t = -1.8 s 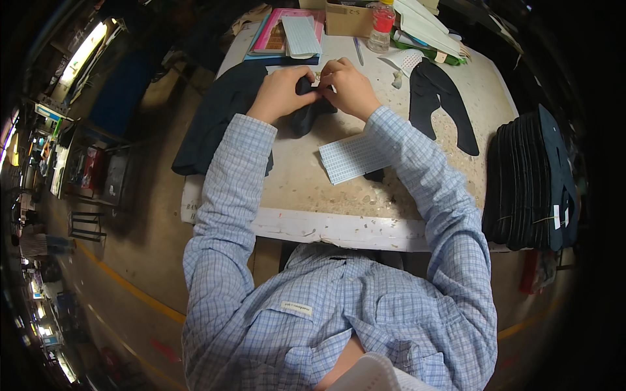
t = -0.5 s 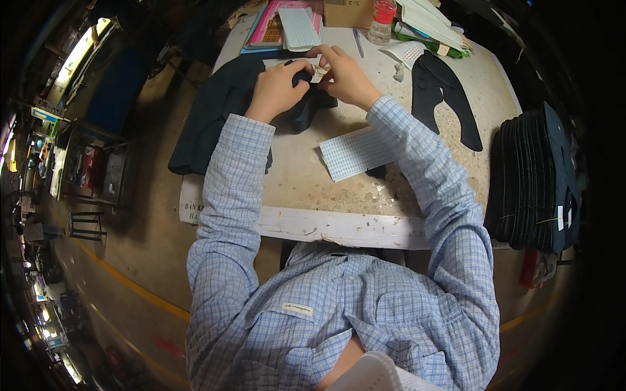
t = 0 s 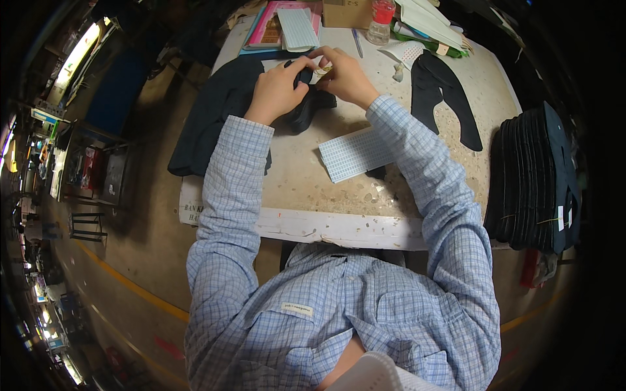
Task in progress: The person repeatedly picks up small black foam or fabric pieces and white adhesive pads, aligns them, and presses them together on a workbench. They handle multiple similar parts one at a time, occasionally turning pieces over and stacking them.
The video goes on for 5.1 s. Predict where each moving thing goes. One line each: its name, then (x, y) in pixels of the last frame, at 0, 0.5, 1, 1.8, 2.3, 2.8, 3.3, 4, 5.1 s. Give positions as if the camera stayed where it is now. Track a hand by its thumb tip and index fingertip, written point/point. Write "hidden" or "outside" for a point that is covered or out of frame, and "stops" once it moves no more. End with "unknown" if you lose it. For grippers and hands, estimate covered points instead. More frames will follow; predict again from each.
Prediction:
light blue sticker sheet: (364, 152) (364, 152) (364, 152) (364, 152) (371, 148) (367, 138) (374, 143) (390, 145) (369, 154)
small bunch of black T-shaped pieces: (306, 92) (307, 92) (306, 92) (311, 77) (363, 83) hidden hidden hidden hidden
left hand: (308, 86)/(306, 75) (311, 90)/(309, 72) (310, 89)/(312, 71) (305, 67)/(298, 49) (329, 152)/(321, 143) (331, 120)/(334, 121) (332, 125)/(337, 125) (336, 129)/(343, 131) (308, 94)/(304, 79)
right hand: (324, 83)/(312, 59) (320, 90)/(291, 48) (323, 89)/(298, 50) (334, 65)/(328, 59) (379, 100)/(380, 78) (362, 112)/(360, 106) (353, 123)/(354, 115) (348, 131)/(337, 100) (329, 90)/(331, 83)

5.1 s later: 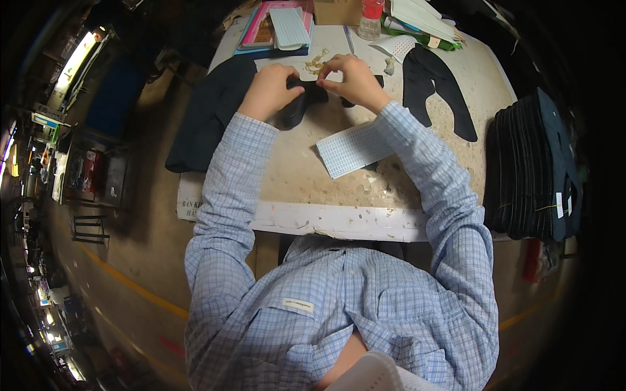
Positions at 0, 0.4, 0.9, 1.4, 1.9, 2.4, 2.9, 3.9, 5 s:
small bunch of black T-shaped pieces: (301, 96) (301, 91) (297, 85) (299, 88) (304, 90) (304, 90) (301, 80) stops
right hand: (320, 85)/(321, 79) (320, 76)/(320, 75) (326, 72)/(317, 63) (322, 72)/(314, 52) (316, 87)/(312, 65) (318, 85)/(312, 64) (326, 70)/(322, 47) (322, 72)/(312, 42) (316, 84)/(303, 53)

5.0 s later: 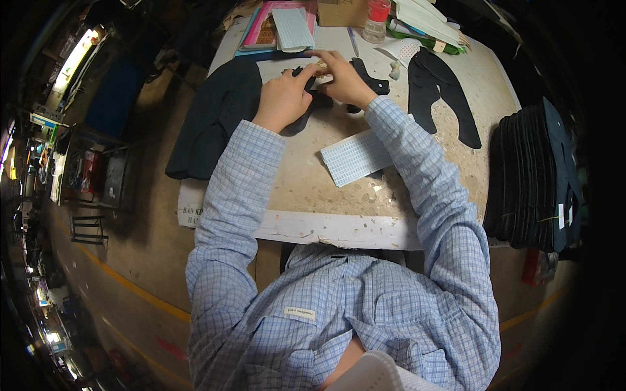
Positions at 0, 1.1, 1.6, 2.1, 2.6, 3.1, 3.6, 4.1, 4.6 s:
light blue sticker sheet: (366, 154) (366, 154) (370, 148) (385, 141) (363, 155) (358, 162) (353, 163) (342, 156) (342, 156)
small bunch of black T-shaped pieces: (309, 86) (323, 67) (361, 79) hidden hidden hidden hidden hidden hidden
left hand: (305, 93)/(310, 80) (319, 108)/(312, 87) (323, 144)/(320, 139) (320, 127)/(325, 130) (313, 132)/(310, 113) (384, 137)/(380, 130) (378, 135)/(372, 136) (355, 118)/(355, 110) (308, 107)/(303, 96)
right hand: (320, 88)/(307, 56) (348, 60)/(344, 53) (375, 82)/(374, 72) (332, 129)/(332, 121) (394, 119)/(388, 100) (397, 129)/(393, 99) (398, 134)/(390, 105) (396, 120)/(395, 93) (319, 95)/(320, 89)

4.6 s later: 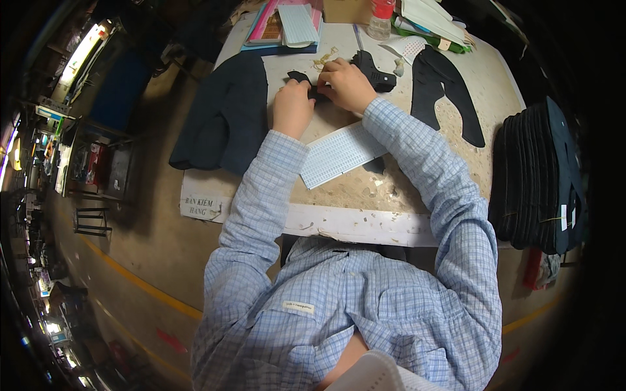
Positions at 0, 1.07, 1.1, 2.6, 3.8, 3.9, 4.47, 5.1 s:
thick stack of black T-shaped pieces: (373, 74) (373, 74) (373, 74) (373, 74) (367, 77) (366, 76) (356, 76) (339, 67)
thin stack of black T-shaped pieces: (304, 85) (304, 85) (304, 85) (304, 85) (292, 93) (281, 94) stops
left hand: (312, 102)/(307, 90) (308, 97)/(310, 84) (308, 95)/(310, 83) (314, 94)/(310, 80) (328, 97)/(327, 89) (315, 94)/(315, 88) (343, 87)/(342, 85) (323, 68)/(340, 70)
right hand: (322, 90)/(324, 84) (335, 74)/(329, 58) (333, 75)/(329, 59) (318, 75)/(322, 60) (382, 75)/(386, 74) (381, 74)/(384, 72) (365, 72)/(372, 67) (354, 63)/(358, 41)

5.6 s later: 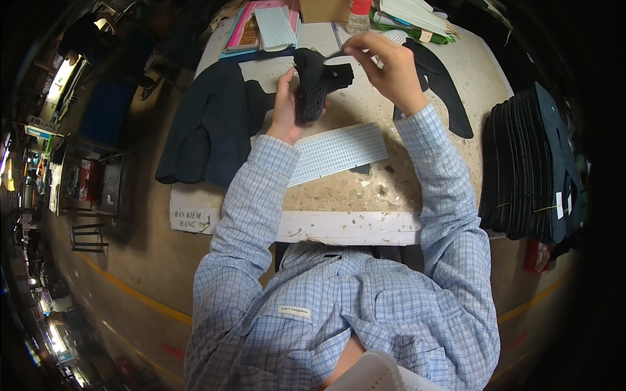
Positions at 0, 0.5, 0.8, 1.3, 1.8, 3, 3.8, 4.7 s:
left hand: (287, 68)/(322, 79) (327, 96)/(301, 72) (331, 108)/(302, 72) (333, 108)/(303, 75) (330, 109)/(306, 80) (283, 76)/(325, 73) (309, 78)/(326, 74) (323, 88)/(319, 74)
right hand: (348, 54)/(345, 45) (329, 88)/(333, 57) (318, 99)/(319, 71) (340, 65)/(330, 54) (317, 58)/(317, 50) (345, 71)/(343, 53) (347, 78)/(334, 41) (350, 80)/(330, 57)

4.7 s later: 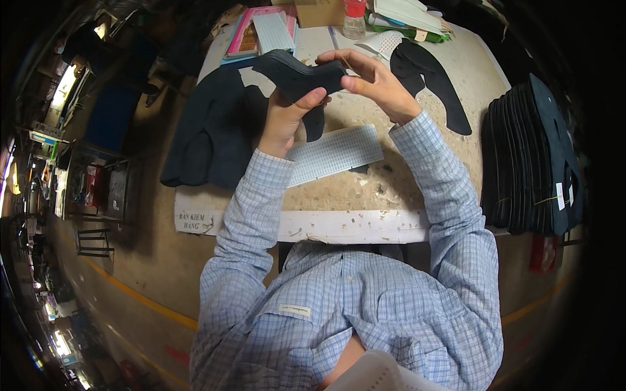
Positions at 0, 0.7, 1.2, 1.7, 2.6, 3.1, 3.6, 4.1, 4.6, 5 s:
light blue sticker sheet: (273, 31) (273, 31) (273, 31) (273, 31) (273, 31) (273, 31) (273, 31) (271, 30) (301, 94) (355, 175)
thick stack of black T-shaped pieces: (301, 80) (354, 59) (337, 55) stops
stack of black rounded rectangular pieces: hidden hidden (191, 159) (191, 154) (324, 81) (326, 97) (320, 102) (329, 108) stops
left hand: (319, 91)/(315, 77) (210, 154)/(221, 121) (180, 193)/(199, 189) (167, 157)/(195, 161) (331, 92)/(311, 66) (329, 108)/(311, 74) (275, 51)/(257, 50) (253, 38)/(252, 44) (233, 106)/(239, 110) (305, 181)/(297, 171)
right hand: (342, 81)/(324, 60) (375, 48)/(369, 54) (356, 47)/(360, 33) (361, 66)/(356, 49) (366, 47)/(340, 51) (337, 82)/(329, 77) (330, 93)/(336, 78) (421, 361)/(392, 364) (383, 337)/(370, 339) (371, 360)/(361, 360)

